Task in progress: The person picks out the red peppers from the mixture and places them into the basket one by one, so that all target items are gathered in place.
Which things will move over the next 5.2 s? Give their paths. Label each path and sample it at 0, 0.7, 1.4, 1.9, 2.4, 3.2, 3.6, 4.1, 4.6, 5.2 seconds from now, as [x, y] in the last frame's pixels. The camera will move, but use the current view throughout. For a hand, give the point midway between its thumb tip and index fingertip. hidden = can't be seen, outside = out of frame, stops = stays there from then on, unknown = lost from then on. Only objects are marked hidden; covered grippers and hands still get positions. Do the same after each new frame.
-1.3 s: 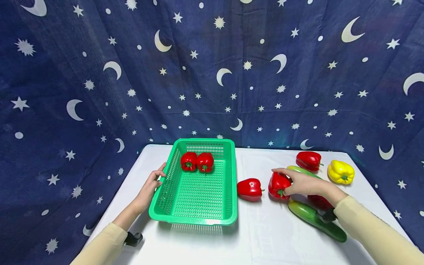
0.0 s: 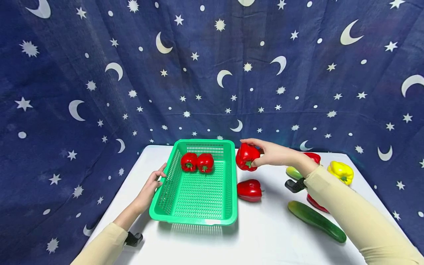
red bell pepper: [247, 157] [217, 159] [201, 163] [191, 167] [189, 171] [187, 179] stops
right hand: [248, 154] [216, 156] [201, 160] [192, 164] [187, 169] [186, 177] [185, 177] [186, 177] stops

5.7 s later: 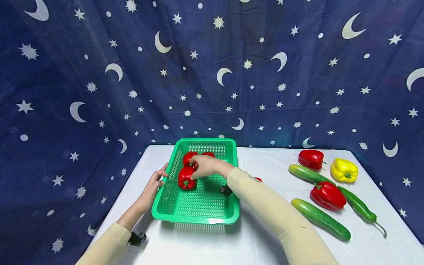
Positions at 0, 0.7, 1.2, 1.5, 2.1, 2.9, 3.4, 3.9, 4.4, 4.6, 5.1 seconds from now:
red bell pepper: [250, 187] [250, 187] [250, 187] [250, 187] [250, 187] [249, 188] [258, 186] [267, 184] [269, 188] stops
right hand: [191, 171] [219, 155] [239, 158] [253, 170] [256, 184] [255, 187] [265, 186] [272, 181] [274, 183] [273, 185] [272, 188]

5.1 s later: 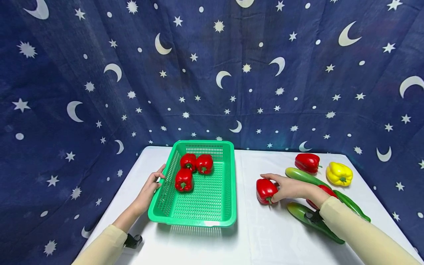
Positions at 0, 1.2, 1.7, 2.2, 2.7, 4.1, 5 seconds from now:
red bell pepper: [267, 191] [267, 191] [266, 191] [265, 186] [262, 166] [215, 159] [202, 180]
right hand: [269, 190] [269, 193] [269, 191] [266, 187] [264, 164] [216, 159] [202, 179]

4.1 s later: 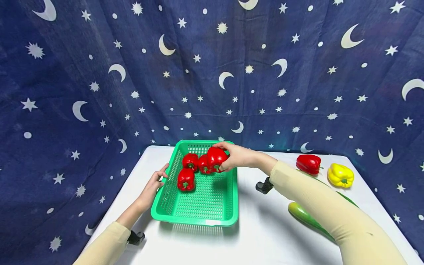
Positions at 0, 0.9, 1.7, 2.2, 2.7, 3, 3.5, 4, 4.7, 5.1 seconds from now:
red bell pepper: [217, 159] [204, 180] [203, 184] [205, 186] [205, 186] [205, 186] [203, 183] stops
right hand: [218, 159] [204, 179] [204, 182] [204, 183] [206, 184] [208, 182] [207, 181] [206, 181] [217, 165] [235, 156]

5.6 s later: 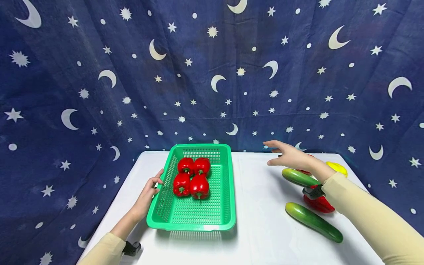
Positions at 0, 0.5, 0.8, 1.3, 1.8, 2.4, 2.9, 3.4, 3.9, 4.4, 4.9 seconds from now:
red bell pepper: [303, 163] [303, 163] [303, 163] [303, 163] [300, 161] [282, 158] [263, 167] [263, 170] [261, 175] stops
right hand: [267, 153] [295, 157] [306, 158] [311, 160] [307, 161] [287, 155] [266, 163] [268, 166] [264, 173] stops

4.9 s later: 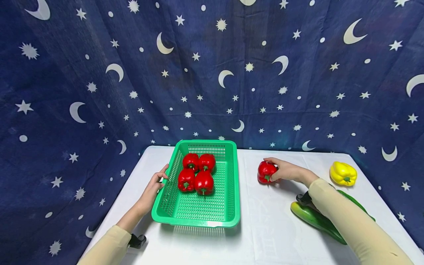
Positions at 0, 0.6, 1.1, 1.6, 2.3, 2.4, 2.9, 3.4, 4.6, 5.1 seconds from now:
red bell pepper: [267, 172] [268, 172] [269, 159] [256, 153] [228, 161] [223, 163] [207, 176] [193, 188] [182, 204] [183, 205]
right hand: [269, 172] [269, 170] [272, 158] [259, 151] [228, 160] [224, 162] [207, 174] [192, 186] [184, 206] [185, 204]

